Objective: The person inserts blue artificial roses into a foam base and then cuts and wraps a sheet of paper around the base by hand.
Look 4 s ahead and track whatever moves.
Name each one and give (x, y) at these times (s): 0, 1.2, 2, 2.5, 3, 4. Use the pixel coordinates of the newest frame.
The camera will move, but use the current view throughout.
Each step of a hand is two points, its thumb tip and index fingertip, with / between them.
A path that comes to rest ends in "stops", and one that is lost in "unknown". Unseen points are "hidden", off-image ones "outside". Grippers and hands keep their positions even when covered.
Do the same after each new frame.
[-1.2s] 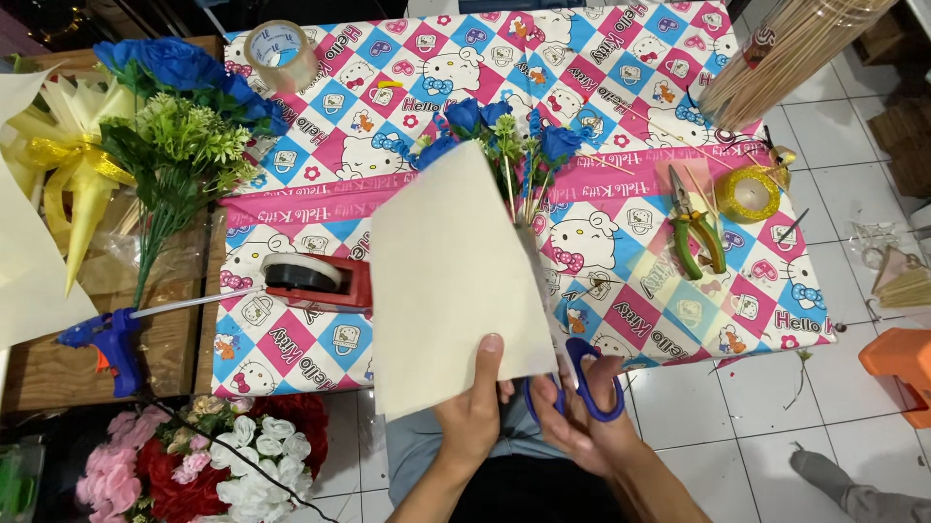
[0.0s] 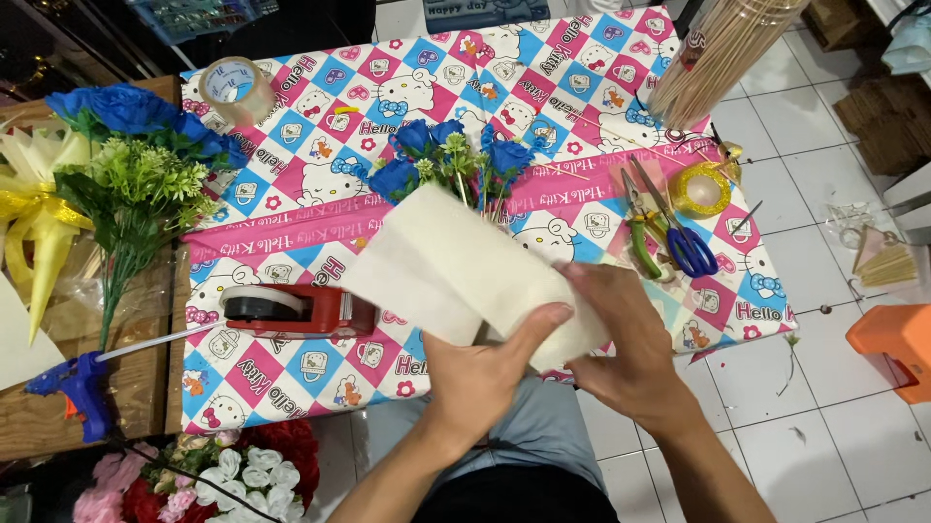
cream paper sheet: (487, 273) (512, 308) (471, 262) (513, 306) (569, 250) (534, 287)
cream paper sheet: hidden (663, 186) (620, 252) stops
left hand: (549, 303)/(523, 272) (491, 329)/(446, 281) (485, 314)/(477, 327) (476, 308)/(458, 317) (486, 340)/(477, 306) (463, 327)/(470, 348)
right hand: (540, 340)/(574, 266) (639, 258)/(636, 246) (491, 378)/(508, 261) (473, 339)/(492, 280) (541, 261)/(588, 230) (486, 316)/(497, 326)

